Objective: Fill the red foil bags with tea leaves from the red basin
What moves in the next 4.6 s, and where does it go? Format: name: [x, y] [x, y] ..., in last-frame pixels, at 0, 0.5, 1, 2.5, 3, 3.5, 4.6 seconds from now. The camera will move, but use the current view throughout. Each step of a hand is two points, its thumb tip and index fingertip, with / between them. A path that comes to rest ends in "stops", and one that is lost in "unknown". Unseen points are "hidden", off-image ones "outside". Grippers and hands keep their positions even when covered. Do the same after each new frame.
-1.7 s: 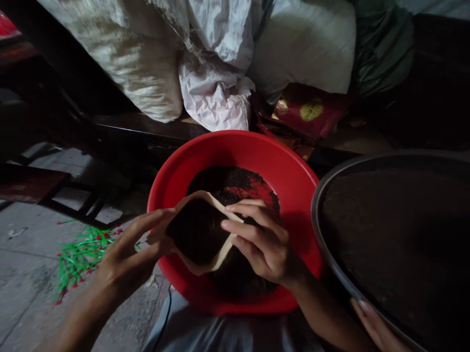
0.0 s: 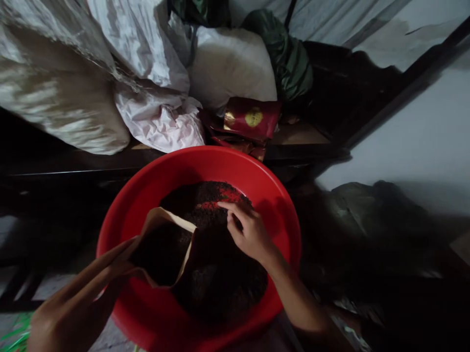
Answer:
red foil bag: hidden [175, 246] [176, 253] [172, 247] [163, 255] [163, 253] [176, 248]
right hand: [228, 215]/[216, 203] [212, 230]/[210, 234] [222, 232]/[212, 239] [192, 238]/[194, 244] [179, 247]/[182, 257] [171, 255]/[178, 264] [208, 238]/[208, 235]

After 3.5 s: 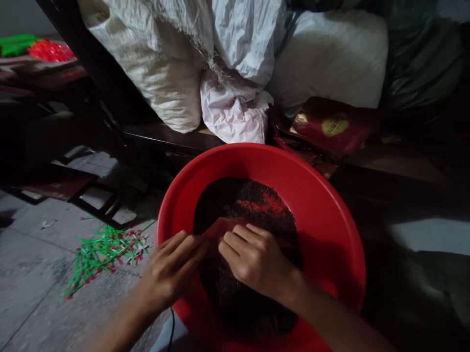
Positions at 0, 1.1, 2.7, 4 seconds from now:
red foil bag: [217, 237] [228, 238] [222, 231] [211, 219]
left hand: [197, 250]/[210, 246] [197, 249]/[210, 248] [188, 225]/[185, 219] [180, 206]/[177, 203]
right hand: [225, 243]/[227, 254] [258, 244]/[257, 239] [287, 260]/[276, 258] [283, 221]/[268, 218]

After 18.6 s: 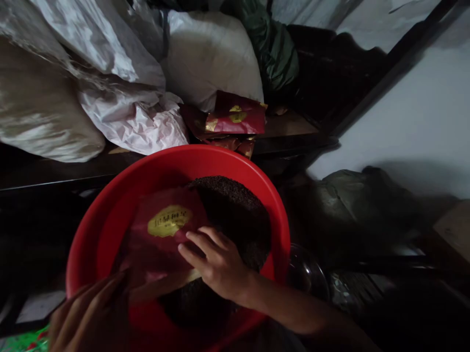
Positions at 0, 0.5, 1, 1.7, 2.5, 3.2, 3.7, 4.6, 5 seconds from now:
red foil bag: [163, 240] [174, 217] [174, 209] [149, 221] [171, 199] stops
right hand: [192, 254]/[178, 246] [175, 245]/[175, 248] [170, 236]/[165, 237] [203, 207]/[199, 194] [173, 177]/[180, 162] [225, 204]/[231, 194] [216, 244]/[210, 230] [213, 199]/[216, 193] [206, 258]/[198, 241]

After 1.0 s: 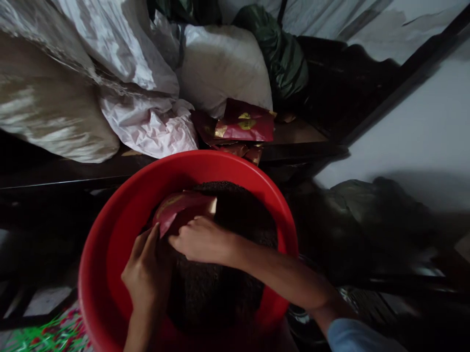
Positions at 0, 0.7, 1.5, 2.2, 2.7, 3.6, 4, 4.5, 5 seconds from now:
red foil bag: [184, 214] [159, 225] [181, 203] [180, 203] [181, 207] [179, 205] [179, 205] [169, 211] [178, 212]
left hand: [161, 237]/[158, 224] [147, 236]/[130, 213] [170, 216]/[175, 183] [168, 214]/[160, 192] [177, 221]/[162, 197] [172, 226]/[158, 195] [170, 228]/[157, 198] [170, 230]/[166, 201] [182, 231]/[164, 199]
right hand: [179, 241]/[173, 242] [208, 212]/[205, 198] [185, 182]/[191, 168] [231, 210]/[237, 200] [222, 251]/[215, 235] [219, 204]/[222, 199] [210, 264]/[203, 246] [180, 208]/[170, 195] [235, 248]/[238, 230]

